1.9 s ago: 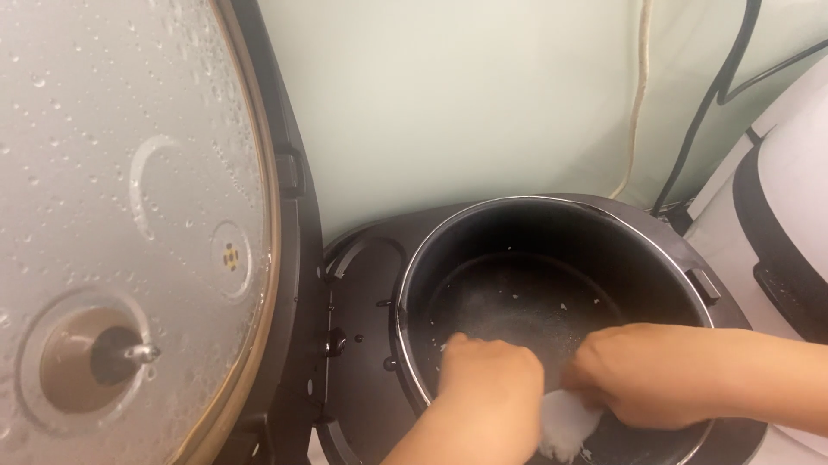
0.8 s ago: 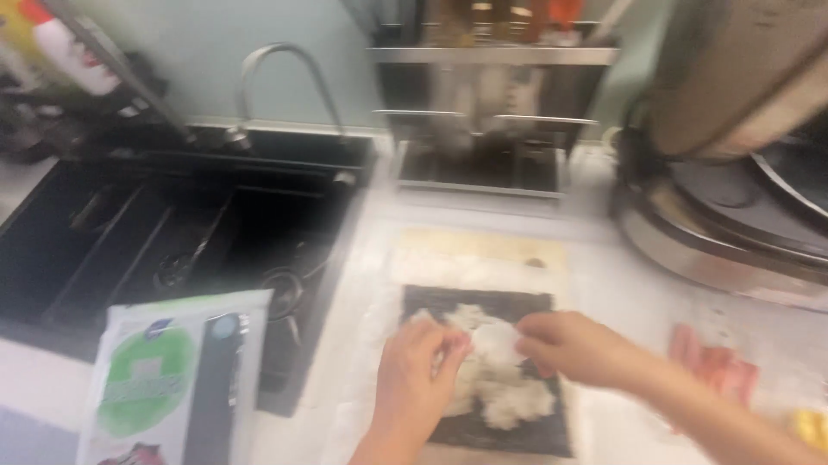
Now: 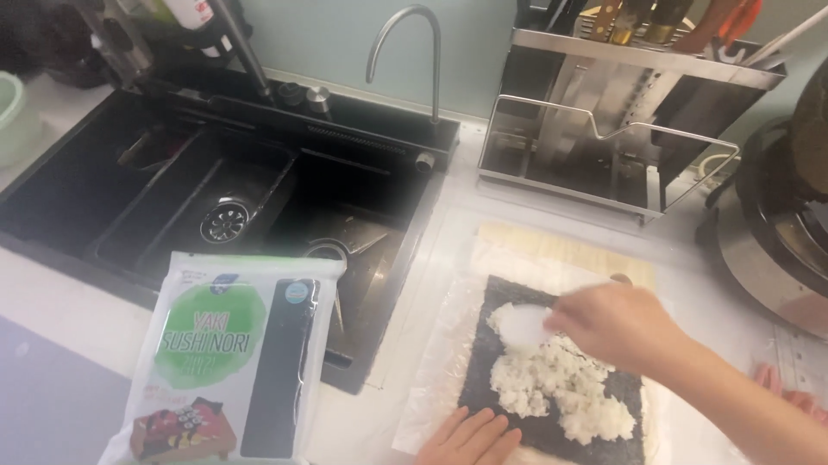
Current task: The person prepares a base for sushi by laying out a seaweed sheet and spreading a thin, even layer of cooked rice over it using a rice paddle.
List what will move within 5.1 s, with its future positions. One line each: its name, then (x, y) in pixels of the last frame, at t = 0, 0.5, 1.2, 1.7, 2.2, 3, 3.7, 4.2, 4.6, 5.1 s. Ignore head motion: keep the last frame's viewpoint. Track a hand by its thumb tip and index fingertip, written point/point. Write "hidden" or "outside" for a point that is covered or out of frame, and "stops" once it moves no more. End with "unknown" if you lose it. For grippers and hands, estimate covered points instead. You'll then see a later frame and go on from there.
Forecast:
white rice paddle: (528, 325) (538, 290) (572, 297) (615, 299) (627, 326) (602, 402) (642, 376) (622, 418) (599, 418) (641, 375)
cooked white rice: (556, 376) (556, 358) (567, 354) (574, 353) (571, 353) (557, 352) (559, 355) (563, 354) (560, 357) (567, 365)
left hand: outside/(520, 428) (523, 458)/(521, 425) (529, 455)/(536, 430) (538, 459)/(544, 427) unknown
right hand: (556, 311)/(566, 340) (553, 281)/(569, 299) (591, 292)/(603, 310) (635, 302)/(648, 326) (650, 334)/(652, 360) (620, 402)/(643, 430) (659, 381)/(675, 400) (648, 412)/(653, 423) (622, 421)/(636, 444) (669, 384)/(671, 397)

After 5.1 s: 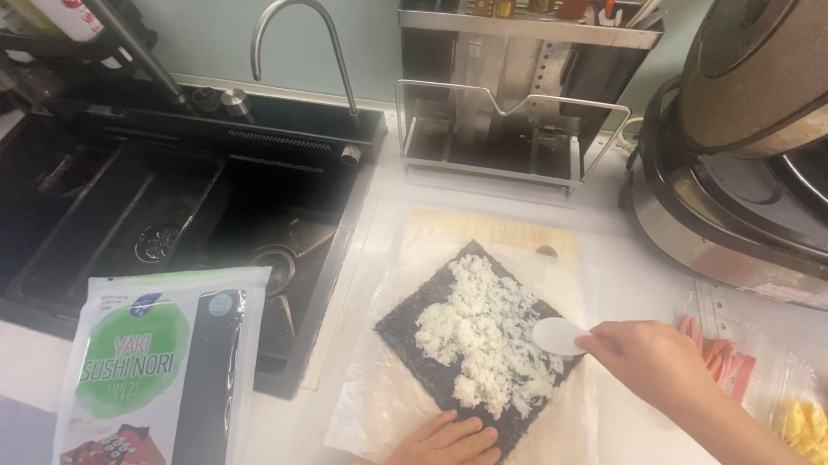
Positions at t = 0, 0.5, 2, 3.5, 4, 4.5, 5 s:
white rice paddle: (561, 337) (581, 342) (519, 395) (441, 363) (464, 333) (431, 355) (457, 351)
cooked white rice: (486, 337) (488, 342) (487, 338) (467, 340) (475, 343) (473, 339) (467, 345)
left hand: outside/(502, 451) outside/(507, 454) outside/(480, 446) (460, 460)/(461, 450) (462, 455)/(468, 443) (408, 410)/(408, 413) (394, 336)/(375, 333)
right hand: (584, 342)/(591, 354) (601, 342)/(602, 360) (538, 395)/(547, 403) (455, 354)/(492, 373) (474, 331)/(501, 353) (448, 353)/(478, 373) (473, 345)/(505, 363)

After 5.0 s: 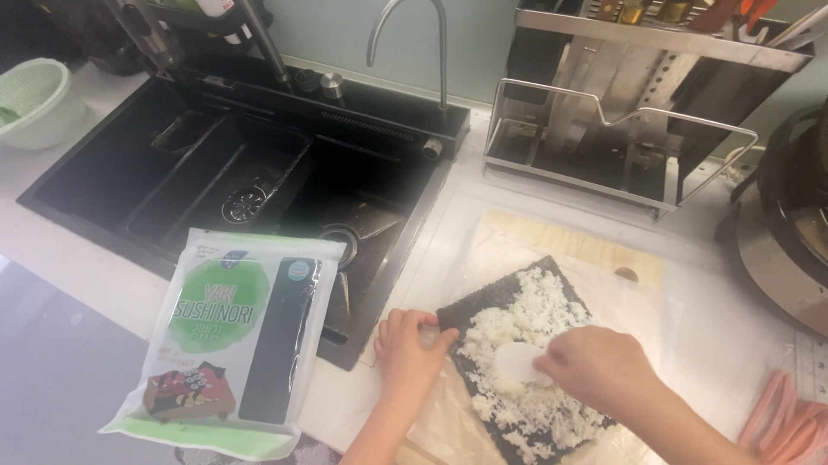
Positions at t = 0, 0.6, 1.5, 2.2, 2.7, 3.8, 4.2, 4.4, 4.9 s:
white rice paddle: (521, 362) (560, 391) (584, 357) (640, 389) (628, 385) (527, 285) (511, 324) (501, 361) (517, 365)
left hand: (454, 333)/(435, 327) (452, 329)/(436, 327) (464, 295)/(453, 298) (475, 294)/(461, 297) (486, 275)/(469, 264) (499, 264)/(495, 262) (500, 264)/(500, 262) (500, 264)/(502, 263) (498, 266)/(502, 269)
right hand: (539, 358)/(574, 384) (572, 388)/(593, 413) (595, 358)/(626, 391) (665, 389)/(672, 426) (655, 396)/(667, 425) (547, 287)/(556, 296) (531, 320)/(549, 343) (523, 363)/(550, 390) (540, 370)/(570, 397)

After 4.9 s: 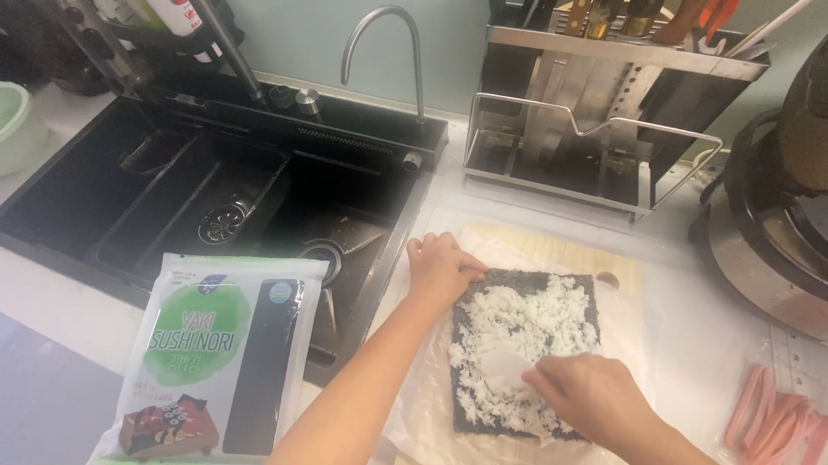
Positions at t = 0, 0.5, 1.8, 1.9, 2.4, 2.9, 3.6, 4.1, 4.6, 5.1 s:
white rice paddle: (507, 371) (518, 371) (587, 382) (562, 375) (609, 361) (616, 376) (560, 410) (542, 394) (505, 350) (494, 328)
left hand: (483, 272)/(488, 275) (439, 307)/(441, 298) (450, 414)/(445, 415) (451, 413)/(444, 414) (454, 411)/(447, 413) (454, 410)/(449, 411) (455, 414)/(446, 415) (455, 411)/(445, 402) (458, 414)/(450, 411) (457, 421)/(453, 417)
right hand: (530, 374)/(561, 400) (538, 376)/(551, 395) (604, 385)/(640, 408) (582, 380)/(610, 415) (630, 371)/(641, 406) (642, 381)/(656, 414) (582, 417)/(613, 441) (562, 395)/(588, 423) (515, 356)/(550, 382) (511, 329)/(541, 339)

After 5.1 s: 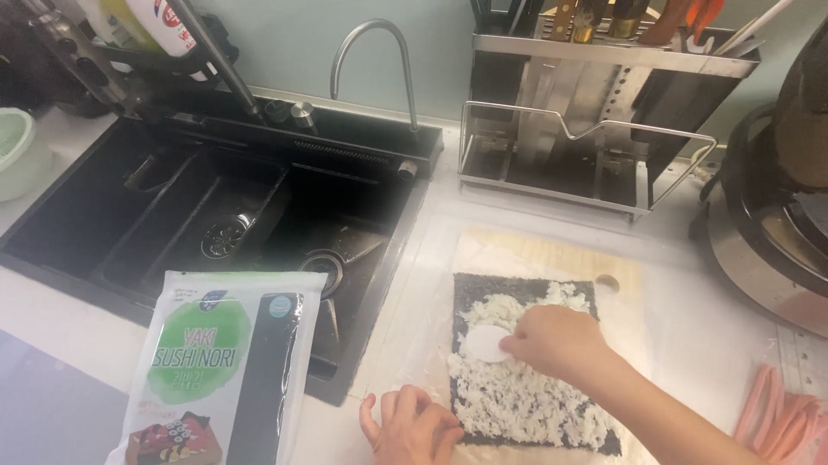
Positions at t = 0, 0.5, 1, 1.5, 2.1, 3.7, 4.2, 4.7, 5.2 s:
white rice paddle: (489, 342) (467, 353) (489, 323) (492, 303) (509, 292) (600, 320) (579, 270) (573, 301) (565, 308)
left hand: (456, 437)/(452, 433) (456, 435)/(432, 379) (474, 424)/(449, 386) (472, 416)/(450, 386) (430, 407)/(455, 396) unknown
right hand: (506, 343)/(536, 354) (485, 355)/(513, 375) (507, 323)/(531, 341) (506, 299)/(519, 316) (522, 290)/(547, 309) (617, 322)/(634, 348) (601, 272)/(604, 279) (597, 307)/(600, 308) (587, 311)/(619, 332)

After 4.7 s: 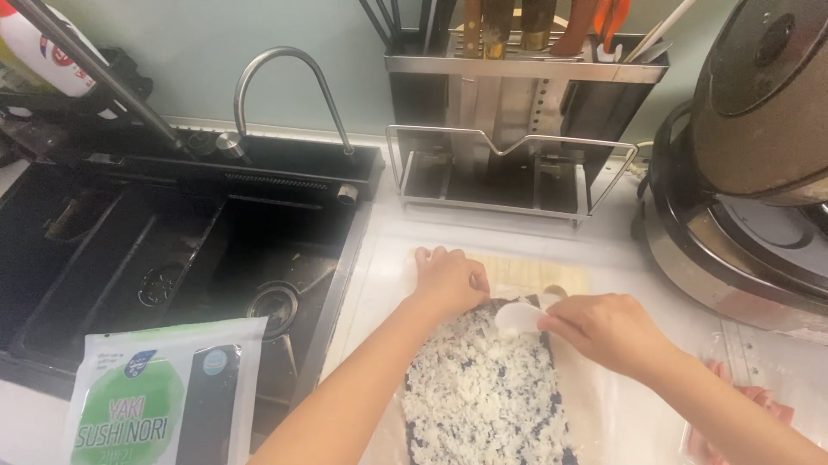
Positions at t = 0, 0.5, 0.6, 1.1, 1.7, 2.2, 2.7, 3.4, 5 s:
white rice paddle: (521, 319) (514, 327) (518, 340) (524, 381) (562, 409) (547, 421) (523, 378) (471, 377) (417, 298)
cooked white rice: (484, 387) (480, 386) (480, 386) (478, 383) (475, 386) (478, 383) (483, 391) (476, 386) (469, 375)
left hand: (489, 297)/(485, 292) (493, 303)/(494, 302) (495, 301)/(490, 303) (495, 301)/(488, 305) (492, 300)/(489, 304) (494, 302)/(489, 305) (473, 271)/(476, 268) (410, 453)/(400, 459) (340, 456)/outside
right hand: (544, 324)/(549, 322) (536, 328)/(569, 347) (538, 342)/(579, 360) (546, 382)/(587, 403) (583, 411)/(595, 449) (565, 426)/(582, 463) (538, 374)/(553, 408) (485, 376)/(518, 400) (428, 291)/(451, 302)

